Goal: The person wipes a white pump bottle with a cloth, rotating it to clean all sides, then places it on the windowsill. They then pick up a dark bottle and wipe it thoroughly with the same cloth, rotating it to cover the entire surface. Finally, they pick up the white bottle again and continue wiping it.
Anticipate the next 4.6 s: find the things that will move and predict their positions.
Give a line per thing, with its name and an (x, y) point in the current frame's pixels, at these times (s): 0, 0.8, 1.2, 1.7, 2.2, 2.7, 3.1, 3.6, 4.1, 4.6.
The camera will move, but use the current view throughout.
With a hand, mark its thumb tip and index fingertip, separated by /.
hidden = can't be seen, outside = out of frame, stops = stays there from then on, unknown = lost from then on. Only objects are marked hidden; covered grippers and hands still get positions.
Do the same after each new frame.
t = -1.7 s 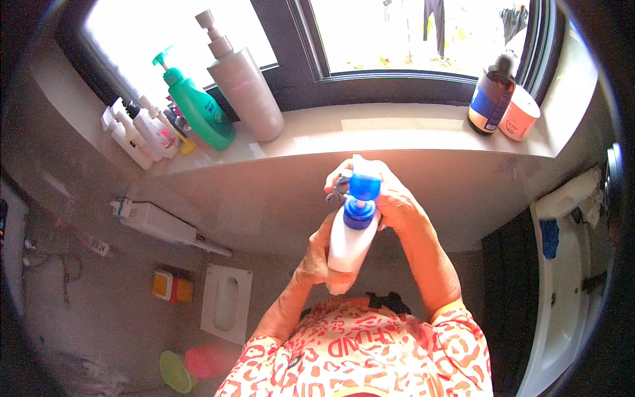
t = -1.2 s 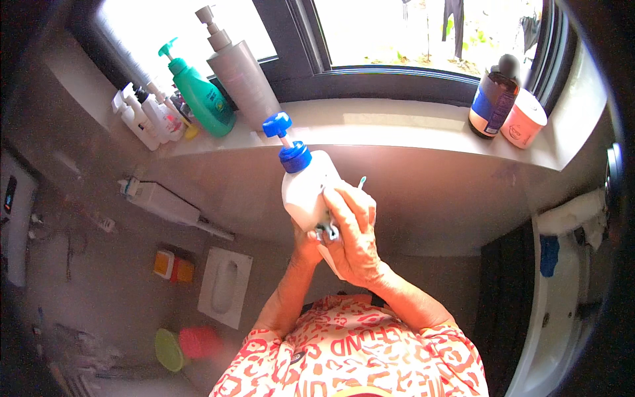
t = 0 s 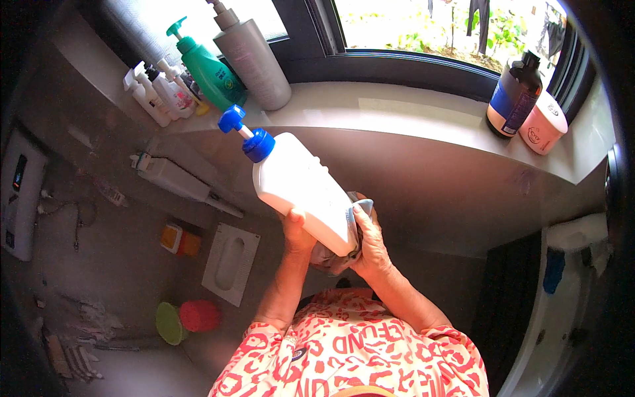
white bottle with blue pump: (306, 194) (300, 192) (319, 205) (330, 210) (331, 215) (305, 203) (299, 201) (292, 197) (294, 211) (311, 231)
gray cloth: (349, 236) (348, 205) (326, 182) (349, 189) (353, 186) (343, 211) (347, 241) (342, 243) (322, 235) (333, 227)
left hand: (298, 215)/(297, 165) (274, 198)/(288, 178) (306, 206)/(312, 186) (329, 217)/(325, 196) (331, 223)/(328, 202) (296, 208)/(296, 188) (280, 207)/(283, 178) (308, 215)/(272, 179) (284, 247)/(307, 196) (304, 258)/(319, 207)
right hand: (359, 206)/(354, 195) (342, 211)/(345, 185) (325, 191)/(323, 145) (346, 200)/(344, 166) (341, 188)/(338, 178) (331, 216)/(343, 182) (336, 245)/(339, 213) (326, 252)/(343, 223) (316, 242)/(316, 198) (320, 243)/(322, 194)

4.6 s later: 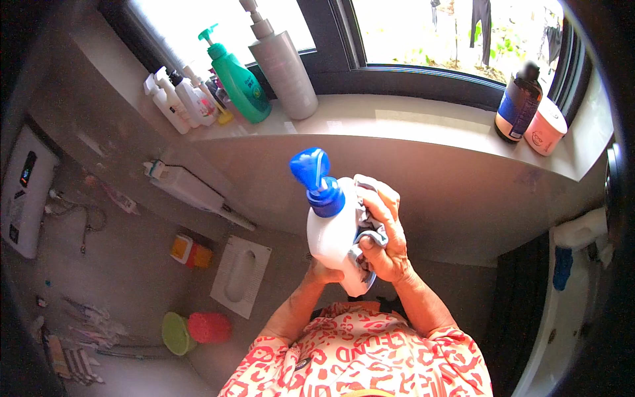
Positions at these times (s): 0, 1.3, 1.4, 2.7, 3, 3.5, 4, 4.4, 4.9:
white bottle with blue pump: (340, 233) (355, 220) (354, 220) (328, 198) (332, 200) (337, 204) (313, 190) (304, 190) (303, 190)
gray cloth: (368, 224) (379, 207) (380, 207) (360, 225) (344, 193) (355, 187) (353, 222) (361, 232) (363, 238)
left hand: (336, 258)/(346, 211) (371, 247)/(347, 191) (370, 247)/(348, 192) (319, 218)/(328, 177) (325, 214)/(331, 181) (346, 217)/(332, 177) (315, 208)/(300, 178) (290, 206)/(307, 165) (287, 199)/(297, 167)
right hand: (357, 240)/(358, 194) (368, 211)/(360, 196) (372, 208)/(361, 195) (358, 201)/(348, 196) (334, 196)/(339, 155) (352, 181)/(345, 157) (359, 193)/(347, 192) (370, 196)/(346, 195) (378, 207)/(358, 204)

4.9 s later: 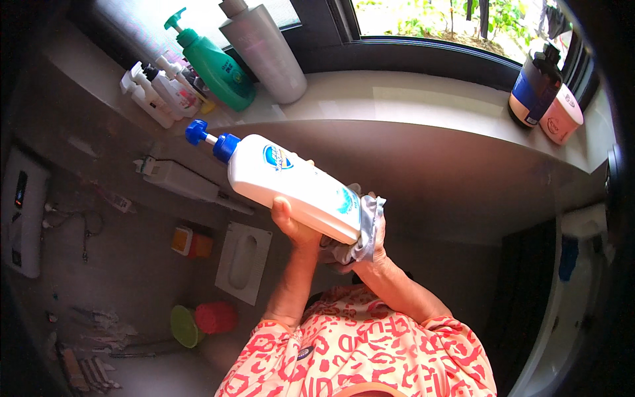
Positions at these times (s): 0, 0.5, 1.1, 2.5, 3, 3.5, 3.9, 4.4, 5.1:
white bottle with blue pump: (295, 187) (302, 196) (318, 206) (339, 199) (322, 184) (336, 202) (339, 209) (342, 212) (325, 201)
gray cloth: (365, 230) (369, 204) (339, 182) (322, 195) (355, 237) (345, 175) (345, 193) (361, 185) (349, 181)
left hand: (276, 201)/(287, 159) (274, 224)/(292, 161) (299, 228)/(319, 171) (311, 189)/(328, 168) (297, 174)/(312, 161) (318, 190)/(330, 168) (339, 212)/(323, 167) (328, 221)/(338, 180) (315, 201)/(302, 181)
right hand: (380, 196)/(358, 193) (368, 182)/(358, 182) (337, 201)/(342, 150) (336, 213)/(317, 187) (347, 259)/(331, 247) (342, 185)/(332, 154) (339, 198)/(330, 177) (357, 163)/(342, 150) (329, 186)/(335, 161)

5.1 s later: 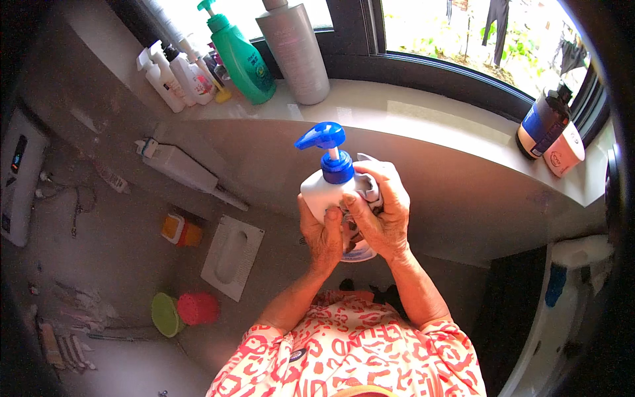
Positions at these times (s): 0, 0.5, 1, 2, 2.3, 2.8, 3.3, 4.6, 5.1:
white bottle with blue pump: (341, 206) (340, 208) (330, 199) (335, 214) (349, 222) (340, 208) (359, 223) (308, 193) (285, 180)
gray cloth: (368, 191) (351, 195) (357, 239) (372, 204) (372, 183) (366, 195) (377, 171) (353, 250) (357, 199)
left hand: (333, 205)/(320, 185) (325, 201)/(320, 182) (301, 188)/(308, 175) (289, 193)/(314, 178) (304, 206)/(333, 189) (328, 204)/(322, 181) (329, 207)/(342, 186) (255, 195)/(265, 171) (233, 180)/(250, 160)
right hand: (348, 193)/(357, 170) (346, 175)/(349, 155) (360, 222)/(356, 203) (363, 229)/(361, 192) (376, 200)/(355, 172) (345, 224)/(356, 194) (382, 177)/(355, 162) (379, 212)/(351, 213) (335, 235)/(348, 199)

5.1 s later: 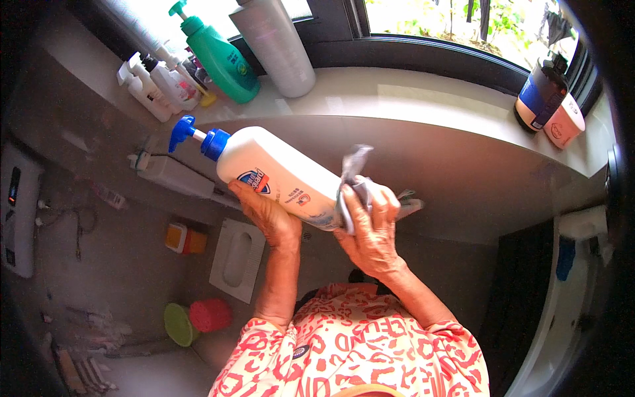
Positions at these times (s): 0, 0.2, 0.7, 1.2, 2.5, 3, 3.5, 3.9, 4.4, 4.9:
white bottle with blue pump: (280, 179) (276, 178) (299, 194) (293, 207) (323, 198) (319, 86) (335, 39) (328, 30) (318, 30) (328, 34)
gray cloth: (357, 191) (356, 201) (354, 207) (361, 243) (371, 239) (402, 214) (406, 211) (406, 200) (408, 199) (474, 224)
left hand: (226, 186)/(242, 162) (219, 184)/(237, 160) (231, 192)/(260, 165) (259, 182)/(286, 173) (269, 198)/(291, 167) (290, 87)/(276, 73) (330, 20)/(305, 24) (353, 58)/(295, 35) (356, 63)/(295, 50) (549, 124)/(521, 64)
right hand: (338, 230)/(348, 191) (348, 229)/(348, 204) (365, 202)/(339, 194) (360, 238)/(360, 249) (348, 260)/(361, 215) (384, 225)/(397, 199) (394, 220)/(400, 198) (394, 211)/(400, 189) (398, 209)/(401, 186) (477, 228)/(469, 209)

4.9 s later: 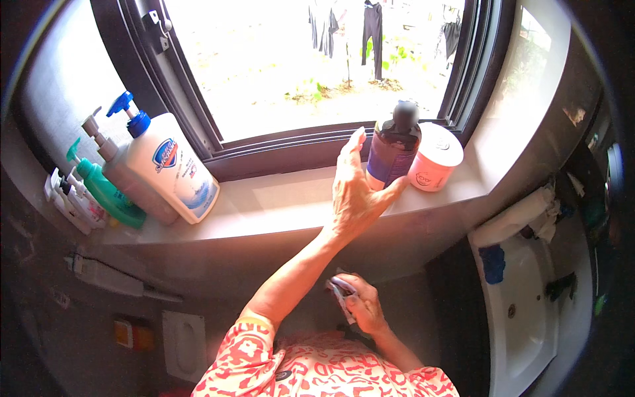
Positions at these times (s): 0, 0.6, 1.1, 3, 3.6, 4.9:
gray cloth: (343, 294) (407, 261) (318, 262) (332, 275) (332, 291) (299, 298)
dark bottle with blue label: (393, 151) (329, 198) (296, 279) (316, 301) (304, 303) (270, 293)
left hand: (402, 180)/(360, 132) (346, 215)/(304, 178) (314, 293)/(280, 255) (328, 322)/(314, 274) (312, 321)/(303, 273) (251, 304)/(268, 272)
right hand: (345, 298)/(338, 281) (409, 261)/(410, 242) (312, 272)/(313, 247) (339, 271)/(323, 266) (334, 281)/(321, 274) (300, 312)/(302, 282)

